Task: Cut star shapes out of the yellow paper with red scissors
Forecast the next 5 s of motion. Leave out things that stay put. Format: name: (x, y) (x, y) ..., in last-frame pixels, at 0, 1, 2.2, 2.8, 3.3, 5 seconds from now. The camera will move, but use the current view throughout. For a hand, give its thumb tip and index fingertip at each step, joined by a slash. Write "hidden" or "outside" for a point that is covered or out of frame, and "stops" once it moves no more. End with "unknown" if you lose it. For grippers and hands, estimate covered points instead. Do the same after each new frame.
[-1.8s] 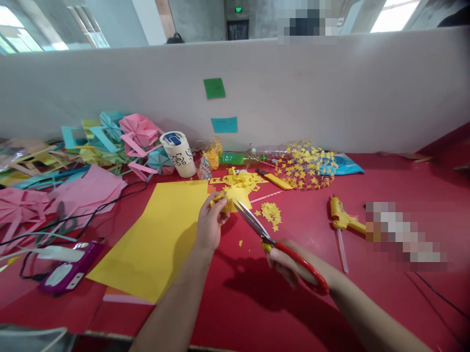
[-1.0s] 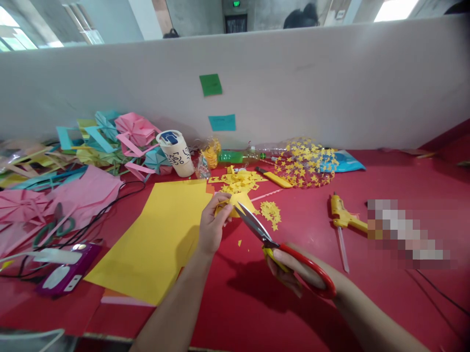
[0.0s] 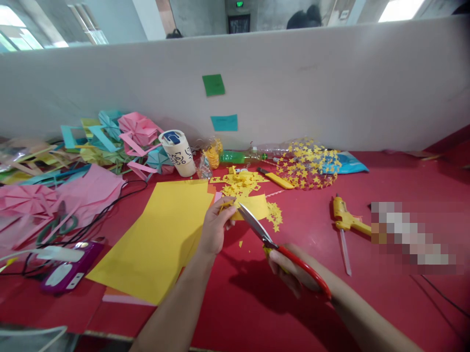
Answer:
red-handled scissors: (271, 243) (274, 246) (271, 244) (273, 243) (270, 243) (297, 218)
yellow paper strip: (249, 207) (252, 213) (247, 206) (248, 205) (247, 204) (276, 251)
left hand: (236, 206)/(235, 201) (237, 209)/(237, 203) (239, 208)/(239, 210) (243, 211)/(242, 212) (243, 211)/(240, 215) (259, 215)/(257, 220)
right hand: (266, 251)/(277, 275) (269, 253)/(283, 272) (268, 254)/(280, 269) (268, 253)/(283, 267) (265, 252)/(278, 269) (282, 241)/(287, 239)

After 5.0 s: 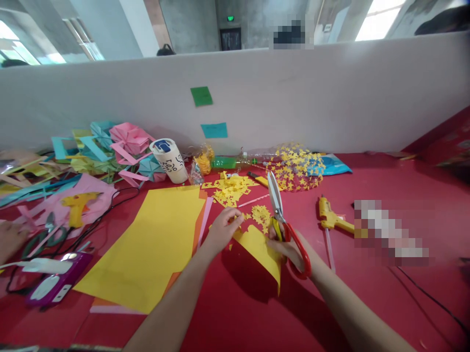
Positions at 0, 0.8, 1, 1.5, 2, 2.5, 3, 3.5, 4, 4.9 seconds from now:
red-handled scissors: (281, 219) (283, 217) (295, 218) (291, 219) (283, 219) (280, 219) (264, 239) (259, 241) stops
yellow paper strip: (261, 251) (265, 247) (269, 251) (253, 228) (245, 225) (247, 223) (217, 208) stops
small yellow paper star: (236, 218) hidden hidden hidden hidden hidden (280, 235) stops
left hand: (245, 218)/(244, 223) (241, 207)/(242, 214) (258, 223)/(262, 242) (253, 223)/(251, 227) (265, 257)/(260, 260) (257, 232)/(253, 246) (230, 210)/(234, 223) (234, 215)/(237, 218) (234, 214)/(239, 219) (231, 215)/(233, 224)
right hand: (267, 242)/(272, 239) (272, 239)/(277, 236) (271, 230)/(279, 231) (266, 231)/(275, 232) (267, 236)/(271, 233) (265, 232)/(272, 235) (254, 254)/(270, 257) (255, 250)/(267, 265) stops

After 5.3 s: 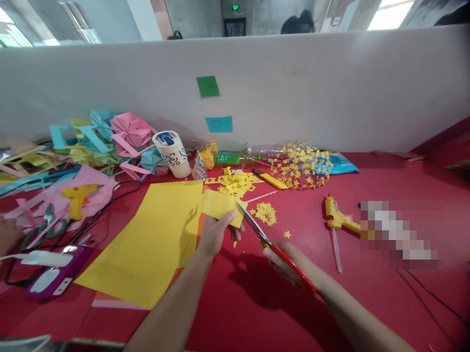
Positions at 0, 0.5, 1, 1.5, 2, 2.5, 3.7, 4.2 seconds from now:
yellow paper strip: (222, 206) (218, 222) (215, 225) (213, 222) (213, 190) (218, 197) stops
left hand: (236, 211)/(239, 220) (242, 211)/(244, 233) (243, 210)/(246, 234) (242, 210)/(245, 233) (228, 204)/(212, 186) (228, 214)/(229, 190) (225, 216)/(233, 195) (225, 216)/(232, 195)
right hand: (260, 250)/(275, 262) (264, 247)/(272, 264) (262, 246)/(270, 267) (261, 247)/(273, 265) (257, 250)/(274, 265) (269, 259)/(284, 271) (265, 264)/(285, 271) (265, 264)/(282, 272)

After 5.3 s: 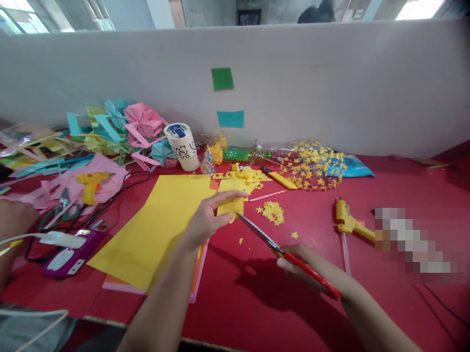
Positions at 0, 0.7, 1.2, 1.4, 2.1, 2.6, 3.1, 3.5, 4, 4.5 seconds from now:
red-handled scissors: (280, 250) (279, 242) (278, 242) (278, 242) (270, 241) (273, 241) (278, 242) (278, 247) (279, 246) (283, 247)
yellow paper strip: (231, 198) (231, 190) (231, 189) (232, 189) (231, 191) (231, 190) (231, 196) (232, 200) (238, 198) (245, 190)
left hand: (233, 215)/(245, 196) (240, 206)/(242, 182) (244, 209)/(244, 184) (244, 209)/(245, 184) (246, 209)/(239, 183) (245, 208)/(240, 182) (239, 211)/(239, 188) (238, 217)/(240, 191) (236, 208)/(233, 188) (239, 208)/(244, 189)
right hand: (274, 262)/(295, 271) (276, 251)/(288, 266) (277, 253)/(288, 268) (277, 251)/(287, 269) (269, 249)/(275, 273) (271, 250)/(282, 271) (276, 253)/(292, 273) (277, 257)/(290, 273) (275, 254)/(289, 272) (281, 263)/(297, 273)

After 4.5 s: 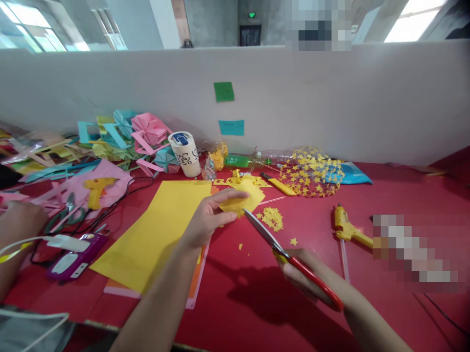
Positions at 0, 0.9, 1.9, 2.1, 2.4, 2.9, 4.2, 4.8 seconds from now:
red-handled scissors: (281, 252) (282, 234) (284, 231) (284, 231) (284, 231) (285, 232) hidden hidden
yellow paper strip: (245, 197) (246, 186) (249, 186) (249, 186) (249, 186) (250, 187) (250, 172) (253, 172)
left hand: (238, 214)/(243, 195) (239, 200)/(251, 184) (242, 200)/(253, 184) (242, 199)/(253, 183) (242, 200)/(254, 183) (240, 202)/(253, 186) (247, 185)/(253, 166) (249, 185)/(255, 165)
right hand: (279, 268)/(295, 279) (285, 245)/(300, 258) (286, 242)/(301, 255) stops

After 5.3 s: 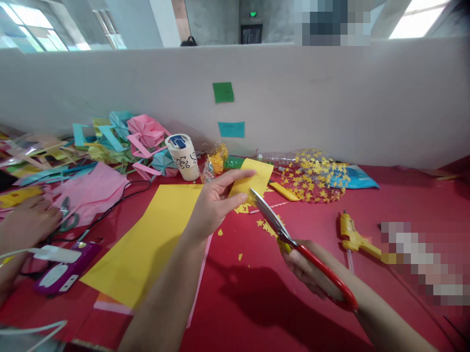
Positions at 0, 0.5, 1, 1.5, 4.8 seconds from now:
red-handled scissors: (288, 240) (288, 240) (289, 251) (290, 236) (288, 241)
yellow paper strip: (253, 180) (252, 182) (253, 204) (264, 182) (261, 188)
left hand: (249, 195)/(254, 173) (248, 197)/(253, 175) (238, 217)/(254, 201) (251, 193)/(248, 202) (257, 196)/(249, 209)
right hand: (283, 250)/(299, 268) (283, 253)/(302, 270) (286, 264)/(307, 278) (280, 249)/(297, 268) (291, 259)/(294, 275)

